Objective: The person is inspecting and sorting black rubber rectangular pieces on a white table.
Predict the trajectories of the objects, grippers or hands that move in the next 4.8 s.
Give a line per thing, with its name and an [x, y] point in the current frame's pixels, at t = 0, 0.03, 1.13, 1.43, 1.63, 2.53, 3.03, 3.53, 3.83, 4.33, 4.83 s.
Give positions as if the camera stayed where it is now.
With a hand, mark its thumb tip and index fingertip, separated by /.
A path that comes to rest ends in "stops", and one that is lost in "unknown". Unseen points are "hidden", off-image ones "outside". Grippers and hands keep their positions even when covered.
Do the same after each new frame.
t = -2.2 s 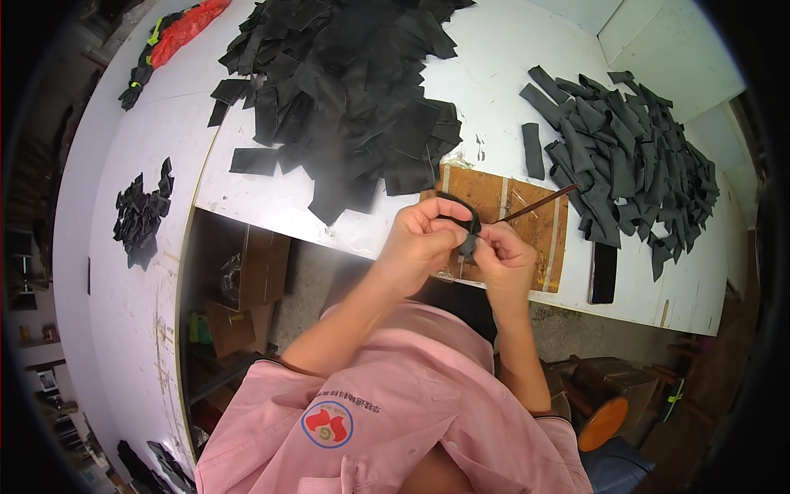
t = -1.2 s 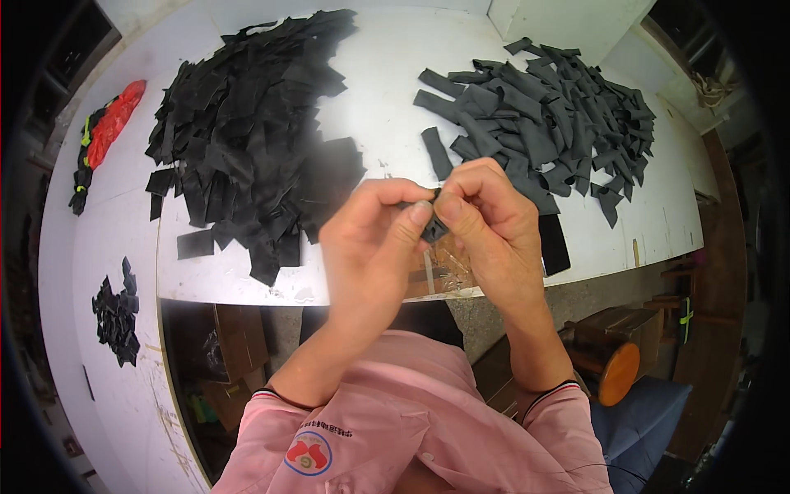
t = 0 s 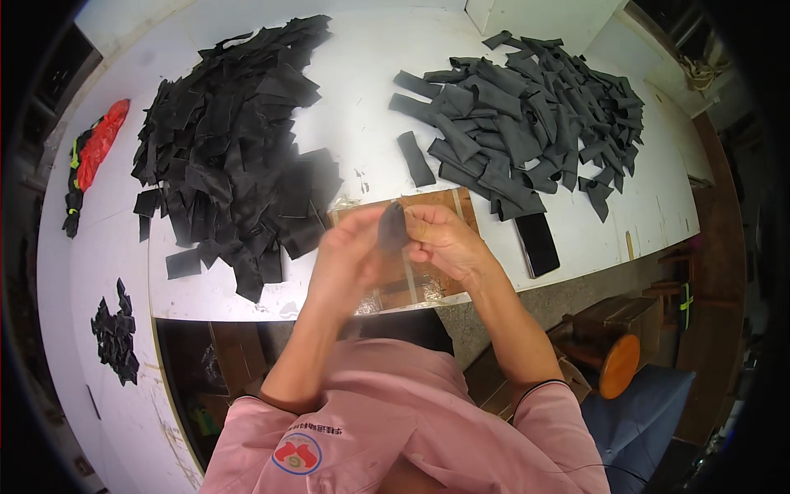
black rubber sleeve piece: [393, 230] [392, 228] [407, 227] [384, 223] [379, 224] [365, 158] hidden hidden hidden hidden hidden
pile of dark grey rubber sleeves: [533, 117] [533, 117] [533, 117] [533, 117] [533, 117] [533, 117] [561, 98] [587, 91] [603, 107] stops
bunch of flat black rubber pieces: hidden hidden hidden hidden hidden hidden hidden hidden [312, 181] [302, 196] [362, 222]
left hand: [369, 220]/[383, 209] [374, 219]/[383, 207] [397, 218]/[406, 205] [346, 210]/[366, 205] [347, 211]/[365, 206] [327, 197]/[334, 194] [333, 216]/[335, 214] [346, 221]/[345, 212] [321, 213]/[318, 194] [288, 194]/[280, 182] [335, 223]/[327, 214]
right hand: [399, 213]/[401, 232] [400, 212]/[401, 231] [396, 239]/[402, 226] [386, 246]/[410, 239] [387, 246]/[411, 242] [405, 182]/[406, 162] [519, 139]/[511, 123] [593, 123]/[589, 108] [566, 110]/[561, 99] [520, 216]/[510, 196] [379, 293]/[377, 282]

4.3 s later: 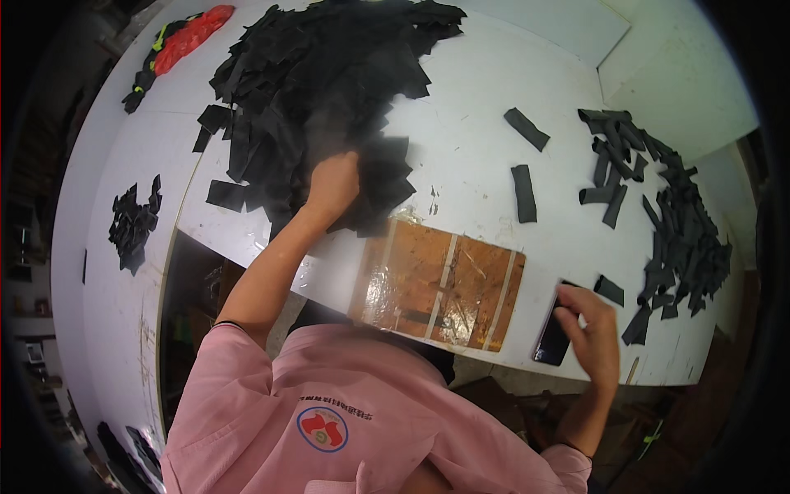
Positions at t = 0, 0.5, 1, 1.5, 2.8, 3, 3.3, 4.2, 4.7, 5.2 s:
black rubber sleeve piece: hidden hidden [393, 279] [391, 267] [392, 300] [397, 293] [409, 286] [413, 289] [417, 319] [453, 254]
bunch of flat black rubber pieces: [373, 183] [419, 237] [416, 231] stops
left hand: [360, 174]/[357, 159] [393, 226]/[389, 212] [398, 221]/[391, 220] [358, 271]/[356, 270] [382, 302]/[380, 302] [386, 301]/[383, 302] [394, 284]/[389, 278] [394, 298]/[398, 280] [407, 326]/[425, 300] [427, 242]/[465, 241]
right hand: [560, 314]/[562, 292] [402, 313]/[405, 302] [408, 303]/[407, 302] [373, 285]/[380, 275] [379, 319]/[401, 305] [396, 306]/[400, 297] [418, 296]/[420, 286] [413, 305]/[415, 296] [435, 311]/[429, 313] [484, 260]/[475, 278]

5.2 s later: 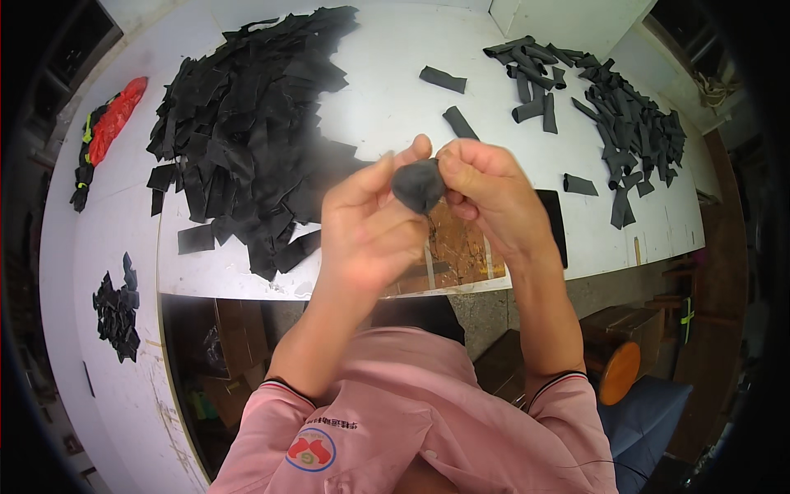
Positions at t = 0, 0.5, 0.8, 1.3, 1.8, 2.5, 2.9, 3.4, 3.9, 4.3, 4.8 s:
black rubber sleeve piece: [417, 185] [400, 192] [420, 200] [414, 192] [415, 203] [580, 76] [568, 127] stops
black rubber sleeve piece: hidden hidden hidden hidden hidden hidden [389, 187] [370, 194] [380, 215] [384, 218] [385, 218]
left hand: [388, 163]/[419, 144] [379, 184]/[402, 168] [415, 197]/[416, 175] [442, 205]/[442, 190] [402, 180]/[417, 170] [366, 169]/[363, 155] [365, 171]/[363, 168] [355, 191]/[345, 176] [332, 239]/[343, 234] [351, 241]/[354, 236] [355, 241]/[359, 237]
right hand: [444, 163]/[445, 184] [420, 188]/[426, 204] [438, 194]/[438, 204] [417, 225]/[436, 220] [418, 220]/[434, 209] [502, 116]/[483, 152] [440, 237]/[430, 250] [376, 246]/[366, 249] [377, 226]/[370, 239] [385, 228]/[374, 235] [383, 227]/[370, 240]

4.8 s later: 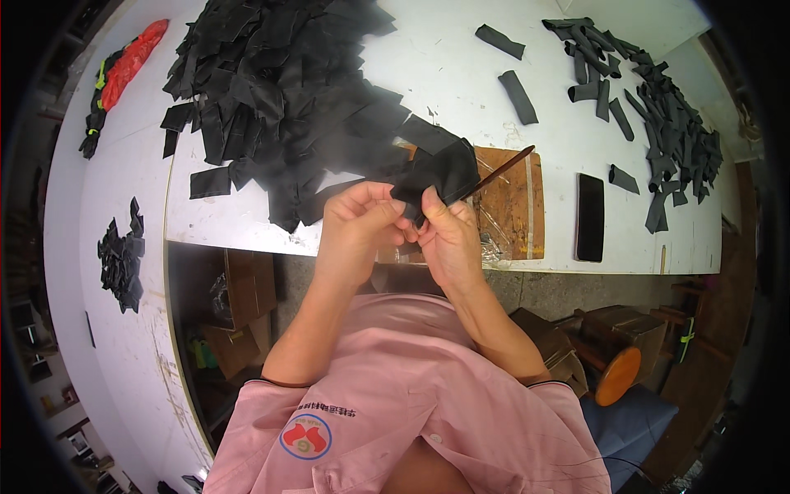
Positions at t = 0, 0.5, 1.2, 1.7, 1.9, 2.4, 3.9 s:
black rubber sleeve piece: [437, 179] [423, 189] [429, 184] [437, 200] [439, 197] [452, 204] [479, 162]
left hand: [400, 200]/[404, 197] [428, 216]/[426, 216] [415, 203]/[412, 195] [427, 211]/[425, 205] [426, 205]/[422, 191] [441, 218]/[448, 201] [478, 169]/[482, 151]
right hand: [432, 188]/[416, 201] [433, 215]/[437, 208] [435, 211]/[437, 208] [438, 213]/[441, 208] [450, 214]/[454, 205] [464, 212]/[457, 222] [503, 160]/[507, 158]

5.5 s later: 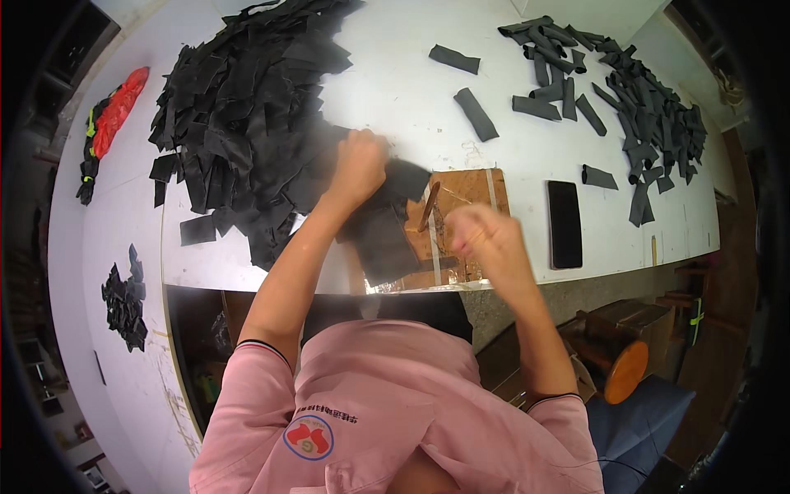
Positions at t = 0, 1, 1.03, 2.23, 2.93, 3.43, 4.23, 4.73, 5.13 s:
black rubber sleeve piece: [395, 182] [395, 261] [394, 265] [430, 269] [449, 213] [409, 189] [417, 200] [417, 200] [440, 192]
left hand: [378, 160]/[378, 156] [383, 258]/[381, 256] [382, 263]/[380, 261] [400, 273]/[418, 246] [431, 211]/[427, 185] [379, 176]/[420, 143] [414, 206]/[409, 167] [413, 197]/[415, 182] [456, 214]/[454, 198]
right hand: [460, 216]/[450, 222] [397, 274]/[426, 268] [396, 278]/[421, 269] [429, 249]/[423, 257] [462, 203]/[465, 211] [437, 170]/[435, 193] [428, 194]/[427, 208] [420, 219]/[443, 213] [426, 220]/[441, 223]

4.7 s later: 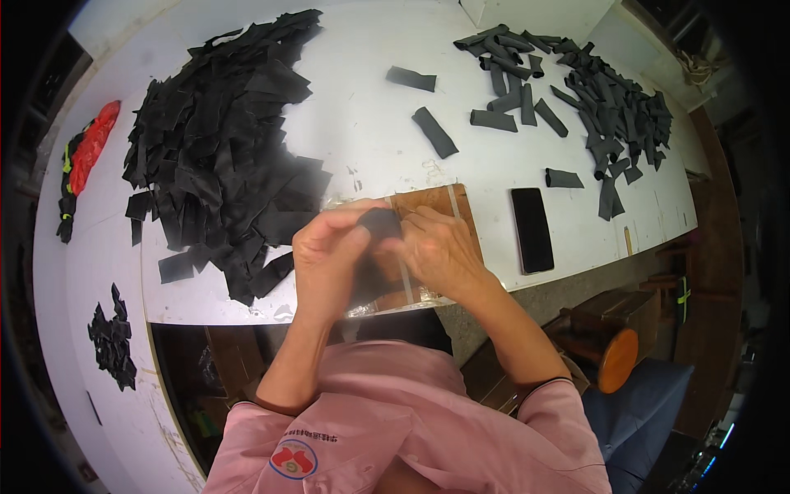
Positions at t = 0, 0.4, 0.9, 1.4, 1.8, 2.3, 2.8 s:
black rubber sleeve piece: [379, 226] [402, 216] [373, 225] [472, 141] stops
black rubber sleeve piece: hidden hidden hidden [359, 273] [331, 210] [321, 253] [311, 254]
left hand: [367, 230]/[370, 214] [413, 239]/[411, 223] [332, 211]/[349, 203] [343, 248]/[337, 235] [304, 233]/[298, 223] [290, 257]/[279, 230] [285, 247]/[280, 233]
right hand: [382, 247]/[404, 238] [388, 246]/[404, 246] [375, 253]/[406, 247] [415, 234]/[417, 247] [353, 289]/[356, 278] [316, 253]/[319, 247] [324, 230]/[324, 233]

